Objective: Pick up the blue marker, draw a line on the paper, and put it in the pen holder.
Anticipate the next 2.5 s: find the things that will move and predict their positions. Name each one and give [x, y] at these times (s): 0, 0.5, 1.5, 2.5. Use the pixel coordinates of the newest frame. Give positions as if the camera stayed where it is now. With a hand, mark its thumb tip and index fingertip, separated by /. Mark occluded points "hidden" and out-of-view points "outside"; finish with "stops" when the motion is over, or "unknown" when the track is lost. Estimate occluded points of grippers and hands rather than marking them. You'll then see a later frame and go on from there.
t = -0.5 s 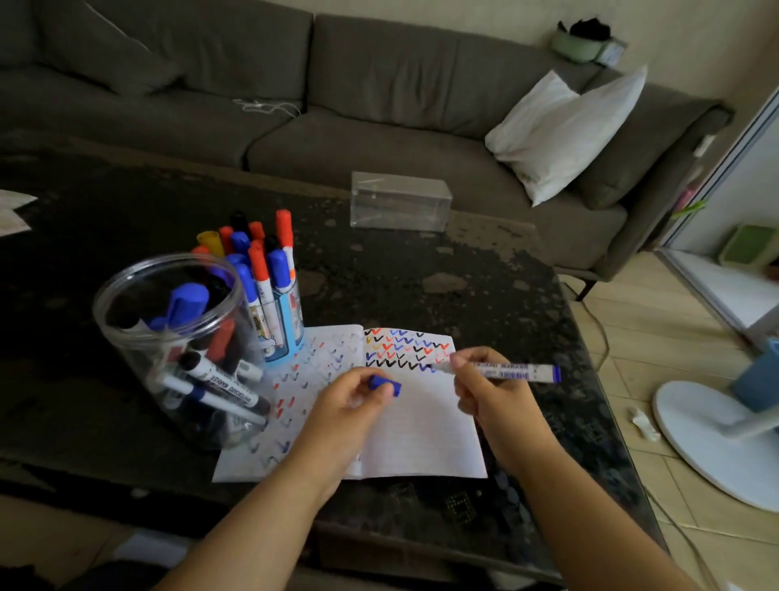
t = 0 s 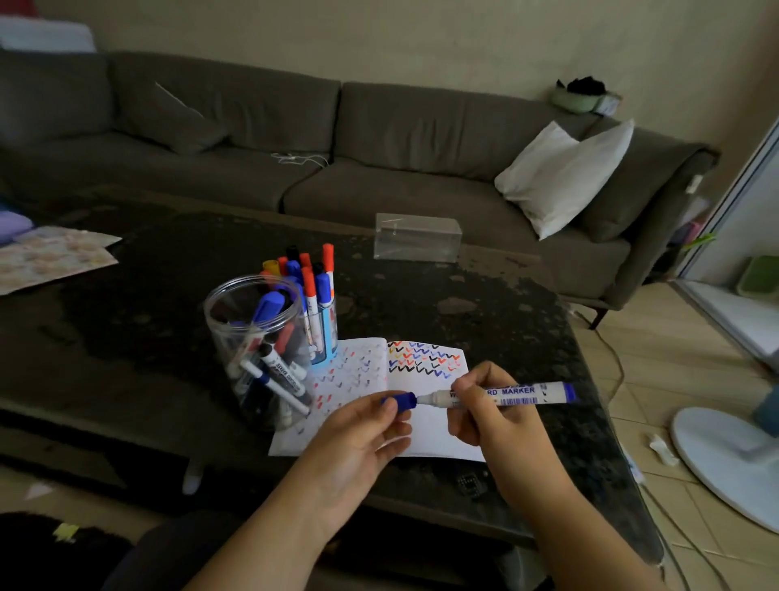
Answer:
blue whiteboard marker: [499, 396] [476, 398] [370, 383] [239, 272]
blue marker cap: [403, 401] [408, 428] [319, 412] [265, 233]
left hand: [398, 402]/[412, 400] [401, 422]/[415, 447] [317, 411]/[324, 433] [170, 372]/[172, 346]
right hand: [453, 378]/[454, 399] [435, 380]/[448, 414] [353, 385]/[355, 418] [252, 253]/[246, 210]

